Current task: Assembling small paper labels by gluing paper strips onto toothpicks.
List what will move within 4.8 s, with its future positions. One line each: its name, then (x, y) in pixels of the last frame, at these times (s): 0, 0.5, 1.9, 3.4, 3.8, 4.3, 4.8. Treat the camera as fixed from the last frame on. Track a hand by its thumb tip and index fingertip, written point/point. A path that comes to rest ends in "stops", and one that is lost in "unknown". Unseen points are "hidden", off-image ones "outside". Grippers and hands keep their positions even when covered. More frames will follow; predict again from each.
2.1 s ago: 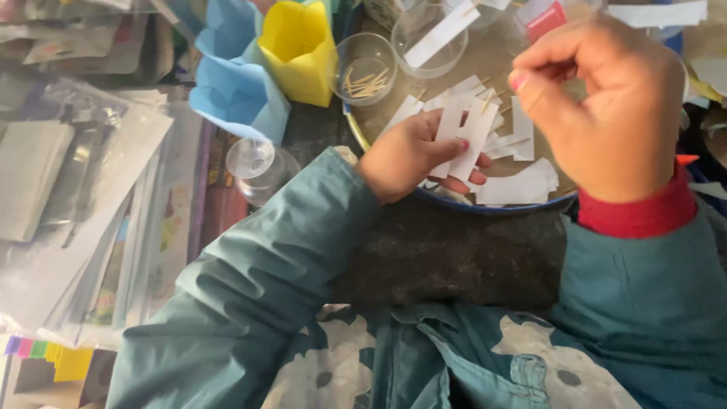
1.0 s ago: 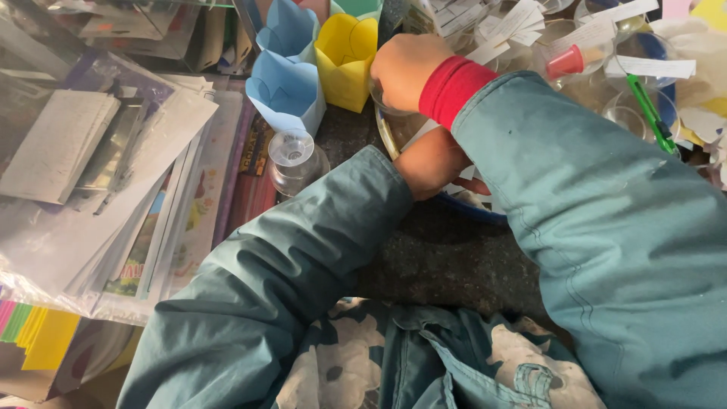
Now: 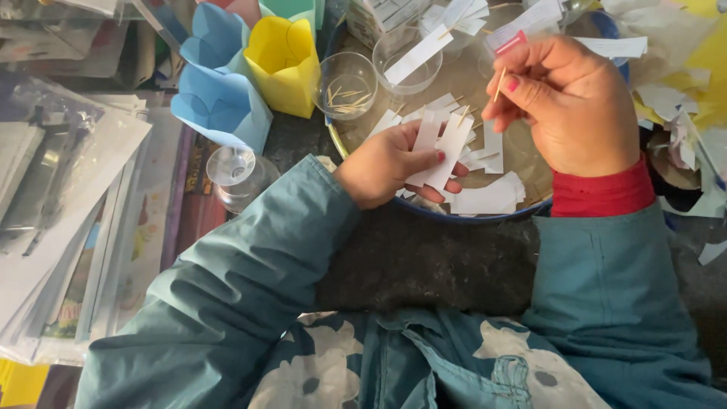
white paper strip with toothpick attached: (450, 150) (455, 165) (458, 179) stops
white paper strip: (426, 142) (432, 154) (439, 162) stops
short wooden toothpick: (499, 86) (487, 101) (464, 133) (462, 133) stops
left hand: (438, 160)/(454, 135) (442, 173)/(458, 157) (447, 185)/(468, 166) (444, 184)/(465, 163) (443, 178)/(460, 164) (443, 180)/(459, 169) (444, 183)/(464, 164)
right hand: (505, 83)/(504, 78) (497, 92)/(494, 96) (488, 124)/(470, 105) (488, 127)/(470, 96) (491, 118)/(481, 89) (484, 124)/(473, 108) (478, 127)/(460, 101)

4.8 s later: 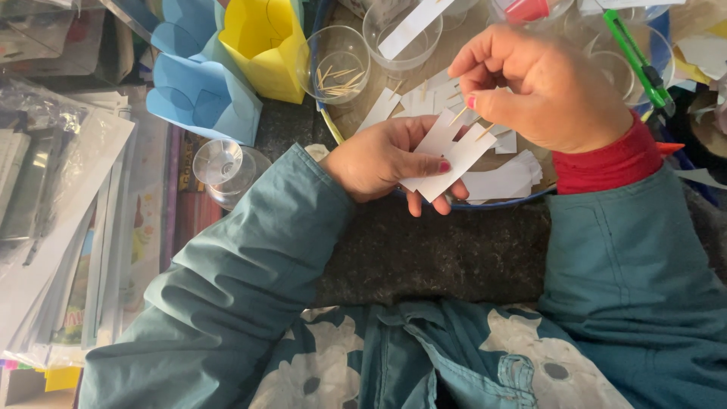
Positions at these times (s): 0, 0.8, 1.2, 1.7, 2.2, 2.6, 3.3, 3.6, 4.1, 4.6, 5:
white paper strip with toothpick attached: (457, 162) (459, 164) (459, 162) (459, 154) (454, 144) (457, 141) (494, 109) (565, 70) (530, 111) (519, 118) (523, 126)
white paper strip: (433, 144) (434, 144) (432, 144) (429, 140) (422, 134) (423, 133) (415, 131) stops
short wooden toothpick: (458, 116) (454, 115) (452, 115) (448, 102) (439, 95) (437, 91) (422, 90) stops
left hand: (443, 170)/(467, 145) (443, 172)/(465, 144) (443, 169)/(461, 146) (440, 162)/(458, 139) (435, 152)/(454, 126) (438, 153)/(454, 121) (431, 140)/(442, 124) (427, 133)/(437, 121) (421, 151)/(441, 120) stops
right hand: (479, 103)/(457, 76) (473, 102)/(454, 72) (471, 97)/(455, 71) (521, 32)/(525, 23) (514, 118)/(518, 112) (486, 150)/(489, 145) (510, 117)/(503, 114) (582, 79)/(574, 86) (551, 105)/(545, 124) (537, 110)/(545, 116) (541, 113)/(548, 117)

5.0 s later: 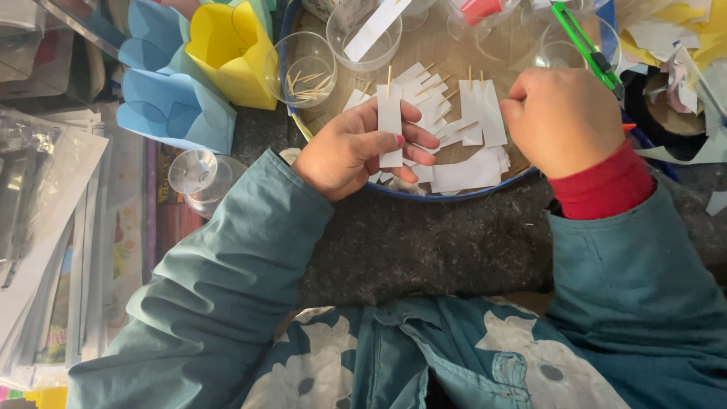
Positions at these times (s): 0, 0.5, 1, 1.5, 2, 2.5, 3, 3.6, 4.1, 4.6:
white paper strip: (390, 125) (396, 124) (401, 126) (410, 117) (412, 110) (433, 110) (444, 106) (384, 119) (393, 117) (393, 117)
short wooden toothpick: (390, 80) (396, 79) (404, 82) (422, 84) (432, 73) (447, 74) (446, 65) (398, 89) (395, 94) (395, 94)
left hand: (396, 145)/(414, 113) (396, 147)/(423, 112) (400, 142)/(421, 121) (408, 131)/(414, 131) (399, 116)/(403, 111) (420, 123)/(413, 124) (427, 118)/(422, 125) (360, 124)/(360, 122) (360, 144)/(361, 143) (363, 148)/(362, 142)
right hand: (514, 99)/(521, 102) (525, 96)/(523, 98) (528, 90)/(526, 85) (545, 110)/(545, 97) (549, 112)/(553, 105) (557, 104)/(565, 97) (550, 105)/(559, 100) (541, 108)/(550, 104) (535, 117)/(542, 109) (533, 120)/(541, 112)

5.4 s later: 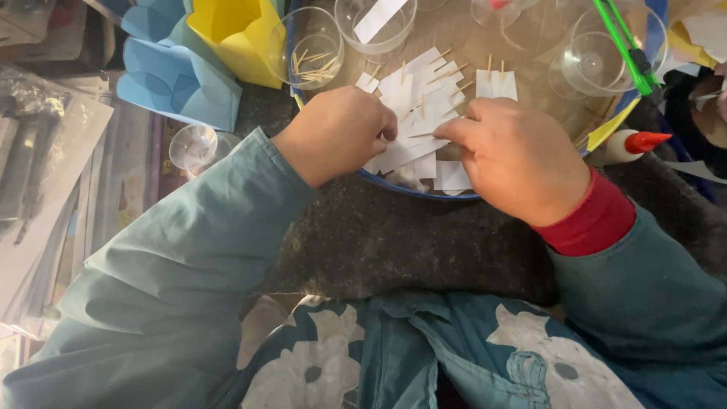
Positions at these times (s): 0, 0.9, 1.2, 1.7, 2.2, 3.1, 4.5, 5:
left hand: (381, 139)/(385, 135) (377, 146)/(382, 140) (375, 134)/(374, 132) (360, 101)/(358, 96) (370, 109)/(378, 81) (387, 98)/(404, 64) (365, 96)/(371, 68) (366, 82)/(378, 56)
right hand: (461, 145)/(440, 134) (460, 139)/(441, 128) (470, 111)/(462, 100) (493, 96)/(488, 84) (499, 97)/(493, 86) (495, 102)/(491, 91) (499, 103)/(496, 92) (505, 100)/(501, 90)

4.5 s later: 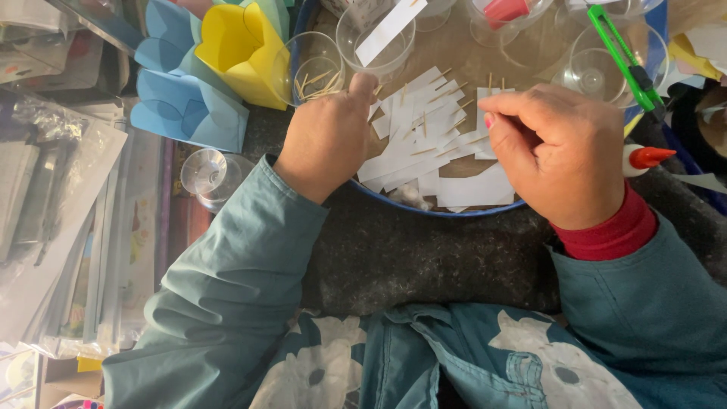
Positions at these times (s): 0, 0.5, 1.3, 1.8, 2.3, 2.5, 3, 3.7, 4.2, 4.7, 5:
stack of printed paper strips: hidden hidden hidden (618, 30) (618, 30) (618, 30) (618, 30) (596, 0) outside (412, 163) (416, 167)
left hand: (361, 110)/(366, 83) (360, 98)/(369, 74) (378, 123)/(390, 105) (426, 159)/(405, 160) (421, 166)/(412, 163) (404, 153)/(399, 147) (397, 135)/(393, 133) (399, 146)/(394, 143) (403, 154)/(401, 147) (414, 155)/(454, 136) (421, 161)/(441, 162)
right hand: (490, 113)/(486, 103) (496, 111)/(491, 101) (509, 103)/(504, 92) (505, 110)/(501, 101) (503, 119)/(493, 107) (542, 115)/(538, 99) outside outside outside (451, 185)/(444, 179) (438, 182)/(459, 168)

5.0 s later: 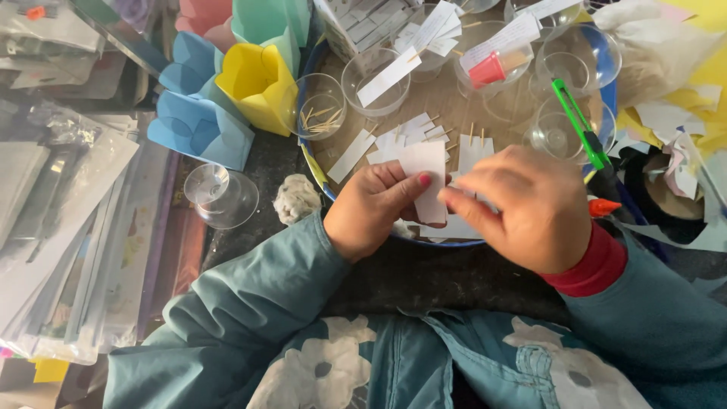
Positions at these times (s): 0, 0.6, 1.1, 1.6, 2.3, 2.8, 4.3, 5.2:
stack of printed paper strips: (426, 182) (429, 213) (430, 214) (433, 215) (437, 180) (422, 178) (439, 155) (437, 157)
left hand: (423, 182)/(439, 184) (421, 204)/(437, 180) (433, 206)/(444, 180) (431, 208)/(445, 181) (402, 162)/(432, 165) (423, 180)/(444, 170) (410, 162)/(411, 149) (409, 162)/(408, 150)
right hand: (440, 198)/(461, 186) (453, 201)/(454, 196) (452, 207)/(450, 212) (452, 221)/(443, 216) (457, 205)/(447, 199) (420, 223)/(428, 206) (473, 148)/(472, 144) (469, 154)/(469, 144)

